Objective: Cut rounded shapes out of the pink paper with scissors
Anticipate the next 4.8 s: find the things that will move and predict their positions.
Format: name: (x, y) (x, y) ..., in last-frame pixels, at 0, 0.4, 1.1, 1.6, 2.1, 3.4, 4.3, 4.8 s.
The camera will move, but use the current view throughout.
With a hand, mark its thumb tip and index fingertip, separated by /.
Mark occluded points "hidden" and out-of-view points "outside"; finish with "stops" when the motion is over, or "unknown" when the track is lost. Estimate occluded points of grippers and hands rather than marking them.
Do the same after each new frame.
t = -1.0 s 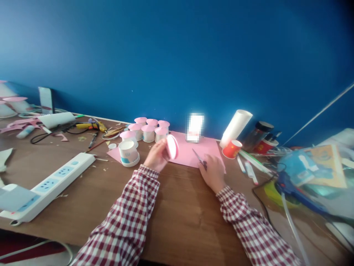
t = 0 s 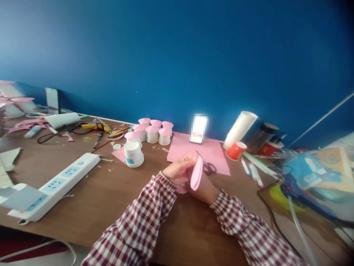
dark-handled scissors: (206, 165) (206, 165) (206, 165) hidden hidden (203, 159) stops
stack of pink paper circles: (196, 173) (189, 154) (189, 155) (194, 157) (190, 157) (186, 157) stops
pink paper circle: (181, 189) (182, 183) (197, 163) hidden hidden hidden hidden hidden
left hand: (198, 158)/(200, 164) (183, 148)/(184, 149) (189, 159)/(184, 148) (188, 157)/(189, 147) (183, 157)/(187, 149) (185, 161)/(185, 161) stops
right hand: (185, 169)/(184, 172) (184, 190)/(185, 174) (201, 163)/(204, 158) (199, 158)/(200, 158) (195, 159)/(192, 154) (205, 168)/(204, 166) stops

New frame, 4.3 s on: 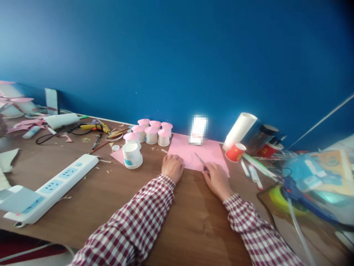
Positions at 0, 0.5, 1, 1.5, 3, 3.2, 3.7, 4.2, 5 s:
dark-handled scissors: (202, 163) (201, 161) (202, 162) (202, 161) (206, 163) (209, 165) (217, 163) (213, 162) (201, 169)
pink paper circle: hidden hidden hidden hidden hidden hidden (191, 155) (185, 149) (188, 147)
left hand: (183, 164)/(184, 163) (183, 164)/(183, 163) (183, 164)/(183, 163) (183, 164)/(183, 163) (183, 164)/(183, 159) (181, 163)/(185, 156) (193, 153)/(191, 155) (181, 150)/(179, 150) (184, 149)/(181, 151)
right hand: (204, 171)/(203, 167) (204, 171)/(204, 167) (204, 171)/(204, 168) (204, 171)/(204, 167) (204, 169)/(204, 166) (209, 168)/(209, 167) (214, 164)/(211, 160) (206, 166)/(206, 159) (196, 176)/(195, 168)

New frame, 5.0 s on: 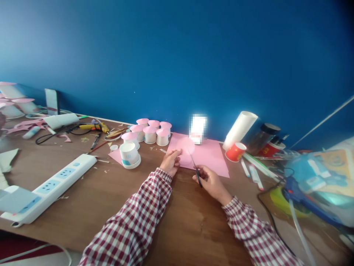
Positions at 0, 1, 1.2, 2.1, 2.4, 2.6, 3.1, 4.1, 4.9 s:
left hand: (182, 149)/(179, 151) (175, 148)/(174, 146) (174, 148)/(173, 146) (185, 151)/(182, 152) stops

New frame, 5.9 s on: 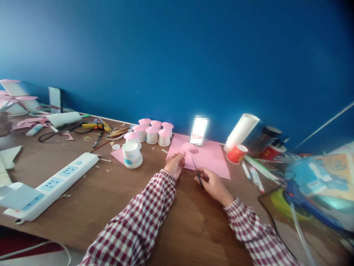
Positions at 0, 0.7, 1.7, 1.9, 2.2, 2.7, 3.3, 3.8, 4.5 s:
dark-handled scissors: (197, 171) (212, 164) (208, 164) (208, 164) (208, 165) (207, 166) (201, 170) stops
pink paper circle: (190, 151) (194, 153) (199, 167) stops
pink paper circle: hidden hidden hidden hidden (176, 156) (179, 152) (182, 145) (189, 153) (188, 151)
left hand: (185, 152)/(183, 154) (191, 153)/(188, 154) (182, 159)/(176, 157) (185, 161)/(175, 155) (179, 158)/(178, 158) (183, 152)/(184, 150) (180, 148)/(178, 146) (188, 152)/(185, 153) (188, 152)/(184, 153)
right hand: (195, 177)/(194, 172) (209, 165)/(206, 163) (205, 168)/(203, 165) (205, 168)/(203, 165) (204, 169)/(203, 165) (204, 170)/(202, 165) (198, 175)/(196, 168) (195, 177)/(193, 171) (196, 176)/(194, 171)

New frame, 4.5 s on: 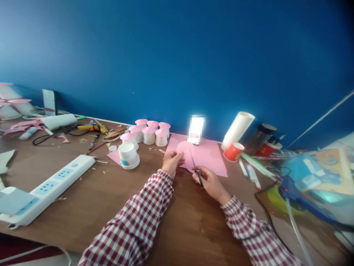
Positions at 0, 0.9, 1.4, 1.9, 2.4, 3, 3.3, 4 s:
dark-handled scissors: (196, 170) (195, 169) (195, 170) (195, 170) (195, 169) (195, 171) (209, 164) (211, 163)
pink paper circle: (185, 151) (187, 152) (187, 152) (187, 152) (187, 152) (186, 151) (192, 153) (196, 161)
left hand: (185, 152)/(181, 153) (184, 151)/(182, 155) (184, 152)/(182, 155) (184, 152)/(182, 155) (184, 152)/(182, 155) (182, 151)/(180, 154) (187, 155)/(188, 155) (179, 160)/(175, 153)
right hand: (193, 175)/(191, 170) (192, 175)/(191, 171) (192, 175)/(191, 171) (192, 175)/(191, 171) (192, 174)/(191, 171) (194, 178)/(192, 174) (206, 165)/(204, 164) (208, 162)/(205, 162)

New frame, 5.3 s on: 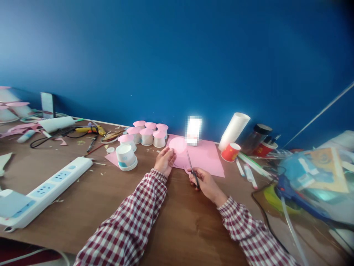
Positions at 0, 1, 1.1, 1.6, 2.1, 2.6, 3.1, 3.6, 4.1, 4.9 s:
dark-handled scissors: (192, 170) (193, 171) (192, 170) (192, 171) (192, 171) (192, 171) (192, 171) (192, 171) (192, 171) (205, 165)
pink paper circle: (177, 146) (183, 153) (183, 153) (184, 153) (184, 153) (184, 153) (185, 153) (184, 154) (184, 154) (192, 159)
left hand: (173, 149)/(170, 146) (181, 153)/(178, 154) (181, 153)/(177, 154) (180, 153)/(177, 154) (181, 153)/(178, 155) (180, 152)/(178, 155) (180, 152)/(178, 155) (180, 152)/(178, 155) (180, 152)/(178, 155) (186, 158)/(186, 158)
right hand: (189, 175)/(187, 171) (188, 176)/(187, 171) (189, 176)/(187, 171) (188, 176)/(187, 172) (188, 176)/(187, 172) (188, 176)/(187, 172) (188, 176)/(187, 172) (188, 176)/(187, 173) (188, 177)/(187, 173) (202, 165)/(200, 167)

